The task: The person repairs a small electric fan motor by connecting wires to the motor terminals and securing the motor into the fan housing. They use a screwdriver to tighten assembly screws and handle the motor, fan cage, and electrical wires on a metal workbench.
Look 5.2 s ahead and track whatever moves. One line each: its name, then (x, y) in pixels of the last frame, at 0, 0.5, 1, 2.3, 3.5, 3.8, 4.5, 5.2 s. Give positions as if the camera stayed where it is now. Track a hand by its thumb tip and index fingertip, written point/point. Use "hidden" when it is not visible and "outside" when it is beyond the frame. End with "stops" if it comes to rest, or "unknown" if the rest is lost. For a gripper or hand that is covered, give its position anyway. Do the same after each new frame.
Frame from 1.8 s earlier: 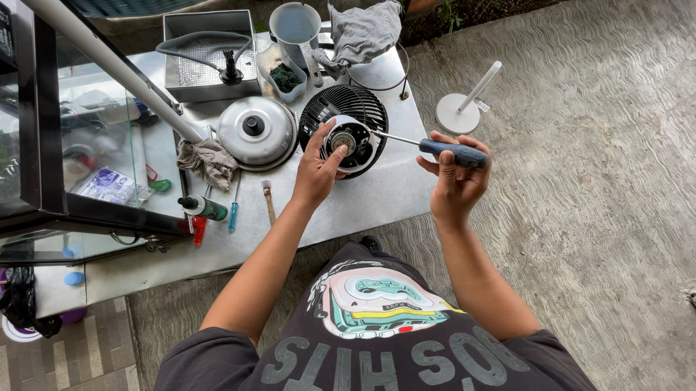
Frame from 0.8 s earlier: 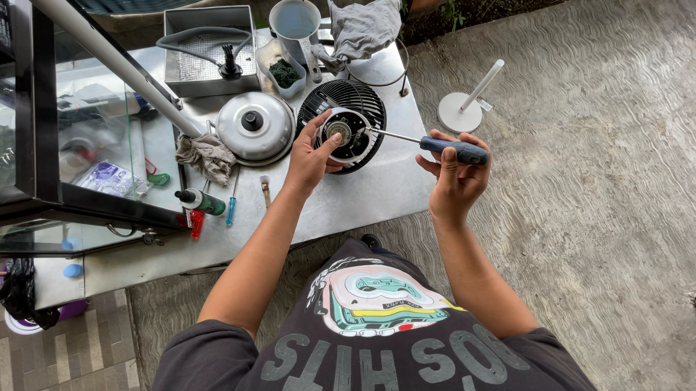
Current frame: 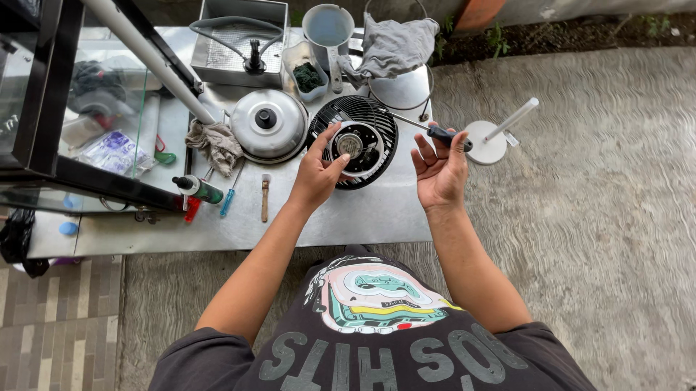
screwdriver with dark blue handle: (434, 131) (388, 119) (385, 115) (450, 156) (387, 167) (375, 158) stops
left hand: (347, 157)/(340, 124) (356, 160)/(335, 133) (353, 161)/(335, 131) (362, 162)/(348, 139) stops
right hand: (465, 134)/(447, 133) (425, 114)/(397, 114) (422, 109)/(397, 113) (483, 161)/(478, 152) (373, 173)/(411, 159) (382, 172)/(384, 153) (375, 182)/(374, 158) (379, 178)/(380, 162)

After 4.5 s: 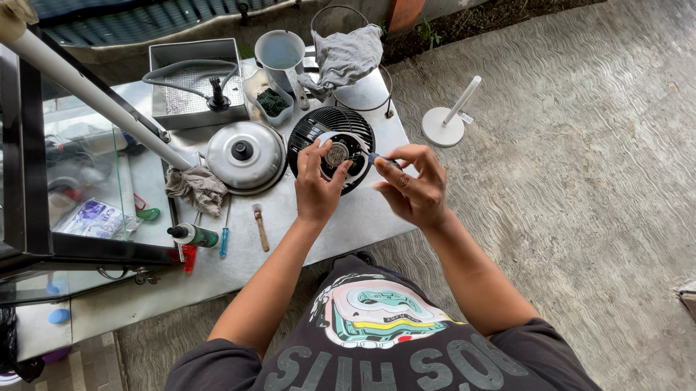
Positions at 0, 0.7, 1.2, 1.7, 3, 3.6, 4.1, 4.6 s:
screwdriver with dark blue handle: (376, 160) (376, 161) (372, 161) (378, 163) (390, 175) (390, 176) stops
left hand: (347, 164)/(328, 145) (352, 164)/(333, 145) (351, 164)/(334, 146) (353, 166)/(332, 147) (359, 177)/(338, 141) (361, 182)/(339, 148) stops
right hand: (378, 180)/(374, 157) (381, 175)/(382, 159) (388, 180)/(369, 164) (391, 182)/(401, 179) (403, 187)/(400, 183) (400, 186)/(401, 184) (395, 193)/(386, 177) (395, 199)/(391, 181)

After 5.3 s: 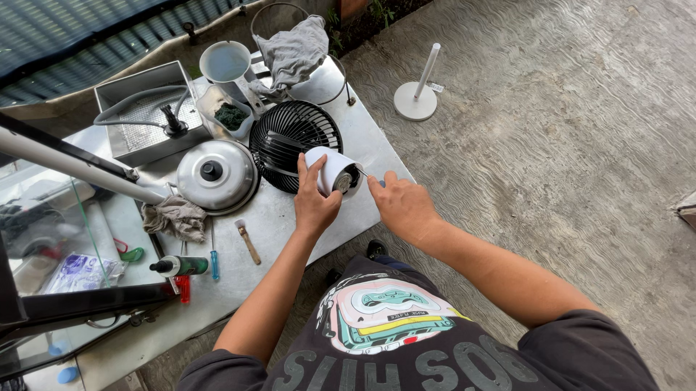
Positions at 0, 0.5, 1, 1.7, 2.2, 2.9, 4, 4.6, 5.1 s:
small fan with black cage and white motor housing: (304, 152) (306, 152) (308, 146) (309, 151) (310, 160) (319, 165) stops
screwdriver with dark blue handle: (377, 181) (382, 183) (414, 164) (371, 141) (369, 146) hidden (367, 211) hidden hidden
left hand: (334, 195)/(323, 157) (335, 194)/(326, 158) (336, 198)/(323, 159) (338, 214)/(305, 195) (346, 221)/(318, 214) (312, 247)/(300, 242) (131, 390)/(124, 384) outside outside
right hand: (386, 200)/(372, 178) (379, 189)/(372, 176) (416, 175)/(408, 164) (367, 162)/(366, 142) (364, 167)/(366, 147) (336, 163)/(334, 158) (145, 304)/(132, 300) (10, 252)/outside outside

